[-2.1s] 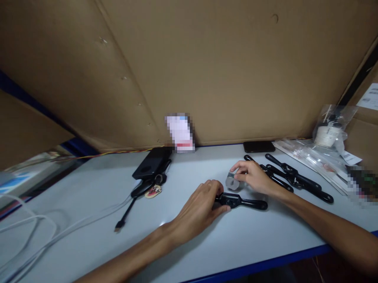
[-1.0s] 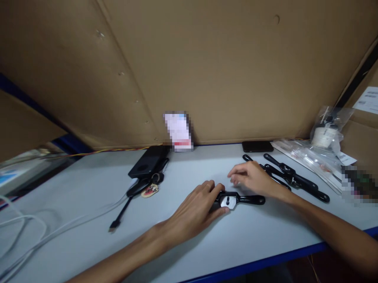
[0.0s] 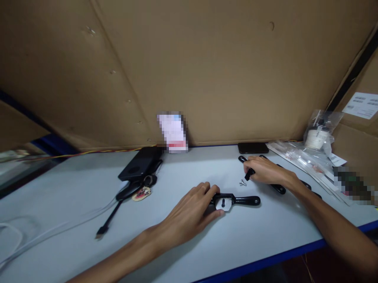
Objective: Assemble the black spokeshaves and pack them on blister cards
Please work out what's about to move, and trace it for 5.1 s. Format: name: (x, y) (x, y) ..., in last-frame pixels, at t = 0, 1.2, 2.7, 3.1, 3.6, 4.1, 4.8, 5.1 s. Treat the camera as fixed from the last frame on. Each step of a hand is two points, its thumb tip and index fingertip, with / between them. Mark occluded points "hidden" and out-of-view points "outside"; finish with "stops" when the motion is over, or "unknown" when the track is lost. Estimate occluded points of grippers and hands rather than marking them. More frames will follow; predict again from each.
black spokeshave: (224, 200) (225, 200) (222, 201) (221, 202) (217, 201) (218, 200) (217, 204) (220, 200)
black cap plate: (249, 174) (226, 200) (224, 205) (224, 206) hidden hidden hidden hidden
silver thumb screw: (242, 183) (242, 183) (224, 201) hidden hidden hidden (221, 204) (222, 203)
right hand: (253, 176)/(246, 175) (239, 166)/(237, 170) (230, 199)/(224, 207) (232, 202)/(223, 208) (224, 201)/(219, 208) (221, 205)/(224, 208) (223, 209)/(216, 209) (223, 204)/(230, 210)

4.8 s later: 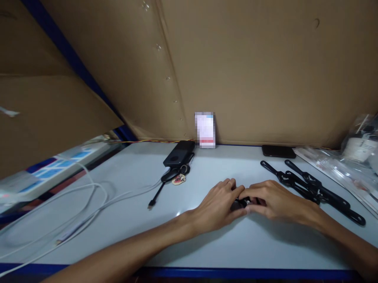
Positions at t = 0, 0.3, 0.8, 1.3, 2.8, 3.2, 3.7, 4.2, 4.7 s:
black spokeshave: (241, 201) (243, 198) (243, 199) (242, 199) (250, 198) (251, 199) (245, 197) (240, 195) (234, 167)
black cap plate: hidden hidden hidden hidden (250, 201) (250, 201) (244, 189) (239, 178) (234, 168)
left hand: (247, 210)/(241, 201) (248, 210)/(244, 198) (247, 210)/(242, 201) (246, 210)/(243, 200) (244, 201)/(251, 193) (246, 204)/(250, 194) (248, 208)/(244, 199) (246, 204)/(243, 197) (232, 171)/(234, 153)
right hand: (248, 207)/(241, 206) (248, 203)/(254, 210) (249, 200)/(255, 212) (249, 203)/(257, 215) (265, 201)/(261, 199) (265, 200)/(261, 199) (250, 203)/(253, 203) (253, 202)/(249, 200) (283, 170)/(286, 174)

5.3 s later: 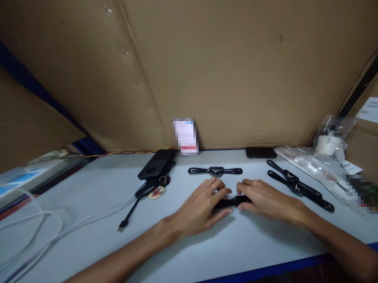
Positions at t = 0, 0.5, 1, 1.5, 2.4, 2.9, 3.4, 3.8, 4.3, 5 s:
black spokeshave: (237, 201) (232, 198) (228, 195) (228, 194) (226, 186) (226, 184) (226, 185) (225, 185) (224, 183) (211, 167)
left hand: (229, 207)/(231, 195) (227, 208)/(228, 202) (223, 202)/(228, 196) (223, 201)/(228, 195) (219, 194)/(225, 189) (218, 193)/(223, 189) (219, 193)/(223, 188) (218, 192)/(222, 188) (217, 191)/(222, 186) (207, 175)/(209, 170)
right hand: (242, 206)/(242, 198) (235, 196)/(240, 199) (245, 195)/(238, 202) (244, 195)/(235, 202) (242, 191)/(229, 191) (240, 195)/(227, 196) (238, 195)/(226, 195) (239, 196)/(227, 197) (243, 197)/(236, 201) (267, 155)/(260, 158)

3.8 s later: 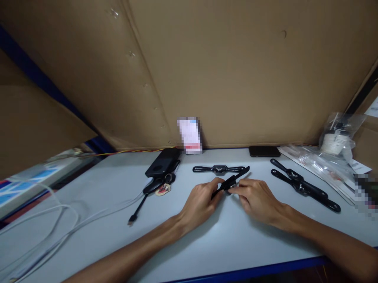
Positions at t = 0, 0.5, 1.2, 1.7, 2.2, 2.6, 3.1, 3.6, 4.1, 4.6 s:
black spokeshave: (220, 168) (220, 168) (220, 168) (220, 168) (218, 169) (218, 168) (219, 171) (231, 182) (231, 180) (232, 179)
black spokeshave: (229, 183) (227, 181) (215, 165) (207, 162) (209, 163) (211, 163) (207, 166) stops
silver thumb screw: (219, 169) (219, 169) hidden hidden (219, 169) (220, 170) (221, 172) (227, 178) (233, 185) (233, 183)
slotted steel blade: hidden hidden (231, 191) (231, 191) (231, 191) (231, 191) (240, 195) stops
black cap plate: hidden (230, 190) (234, 192) (234, 190) (239, 191) (239, 191) (249, 199) stops
silver thumb screw: (230, 190) (236, 189) hidden hidden (252, 170) (256, 168) hidden hidden hidden hidden
left hand: (222, 190)/(226, 186) (221, 189)/(225, 184) (211, 173)/(212, 168) (203, 167)/(204, 163) (205, 167)/(205, 163) (211, 168)/(212, 161) (213, 179)/(215, 171) (222, 194)/(228, 178) (225, 193)/(231, 176) (226, 192)/(231, 173)
right hand: (243, 194)/(230, 195) (246, 195)/(239, 200) (270, 154)/(263, 157) (230, 193)/(231, 188) (250, 171)/(247, 173) (251, 169)/(247, 168) (236, 181)/(242, 190) (233, 184)/(239, 191) stops

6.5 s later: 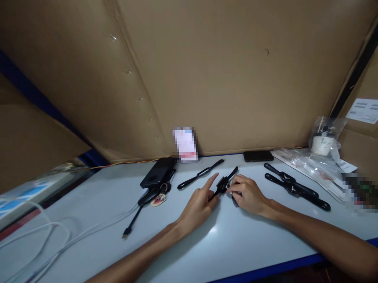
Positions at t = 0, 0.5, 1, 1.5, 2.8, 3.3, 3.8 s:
black spokeshave: (223, 185) (223, 184) (222, 184) (216, 176) (207, 177) stops
black spokeshave: (288, 178) (288, 178) (288, 178) (288, 178) (286, 177) (287, 176) (284, 162)
black cap plate: (224, 186) (224, 187) (224, 189) (220, 190) (236, 186) stops
silver thumb screw: (227, 189) (226, 190) (226, 189) (220, 190) hidden hidden hidden
left hand: (218, 195)/(218, 173) (217, 195)/(217, 173) (217, 195)/(218, 173) (210, 188)/(211, 166) (222, 201)/(233, 193) (231, 206)/(239, 186) (228, 205)/(238, 188)
right hand: (235, 189)/(226, 192) (236, 190)/(225, 192) (236, 189)/(226, 192) (224, 193)/(222, 190) (280, 180)/(280, 176) (281, 178)/(277, 175) (278, 164)/(269, 163)

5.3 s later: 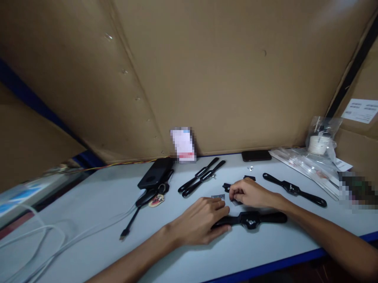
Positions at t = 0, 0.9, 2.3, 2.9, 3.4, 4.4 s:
black spokeshave: (250, 219) (232, 195) (227, 188) stops
left hand: (231, 227)/(222, 223) (222, 208)/(217, 213) (219, 199)/(213, 208) stops
right hand: (237, 194)/(230, 200) (233, 200)/(245, 206) (238, 195)/(230, 199) (240, 194)/(232, 198) (234, 193)/(229, 191) (233, 190)/(231, 187)

